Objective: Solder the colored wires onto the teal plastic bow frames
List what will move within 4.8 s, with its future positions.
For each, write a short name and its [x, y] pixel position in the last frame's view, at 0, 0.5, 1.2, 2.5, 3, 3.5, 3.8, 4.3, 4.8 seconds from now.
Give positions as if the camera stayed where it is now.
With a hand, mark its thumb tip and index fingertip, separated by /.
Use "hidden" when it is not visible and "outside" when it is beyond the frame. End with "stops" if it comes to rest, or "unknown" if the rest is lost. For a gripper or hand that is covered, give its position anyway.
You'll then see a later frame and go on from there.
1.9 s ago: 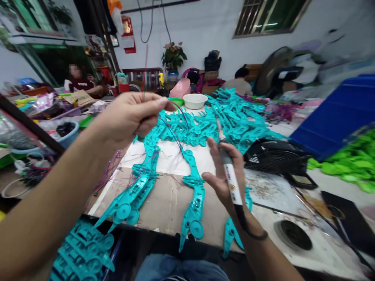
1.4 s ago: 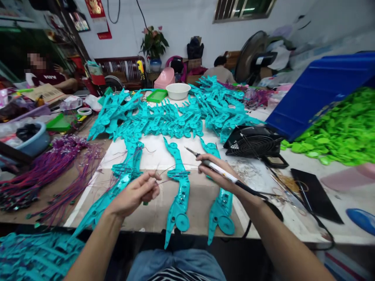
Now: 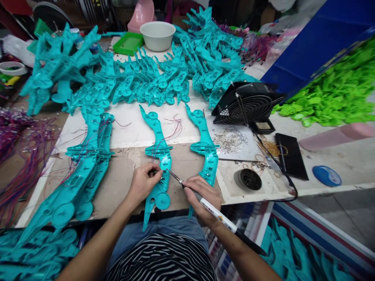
white-handled soldering iron: [210, 208] [212, 208] [213, 208] [186, 170] [187, 190] [216, 221] stops
red and purple wires with black switch: [161, 169] [161, 169] [162, 169] [160, 168] [159, 176] [154, 176] [156, 178] stops
left hand: [162, 171]/[161, 173] [162, 171]/[161, 173] [163, 171]/[161, 174] [162, 172]/[161, 173] [158, 177]/[160, 180] [154, 179]/[159, 177] [155, 179]/[156, 182] stops
right hand: [186, 187]/[179, 185] [187, 187]/[180, 185] [188, 186]/[181, 185] [166, 159]/[160, 147] [164, 176]/[159, 166] [189, 198]/[181, 193] [188, 200]/[180, 195] stops

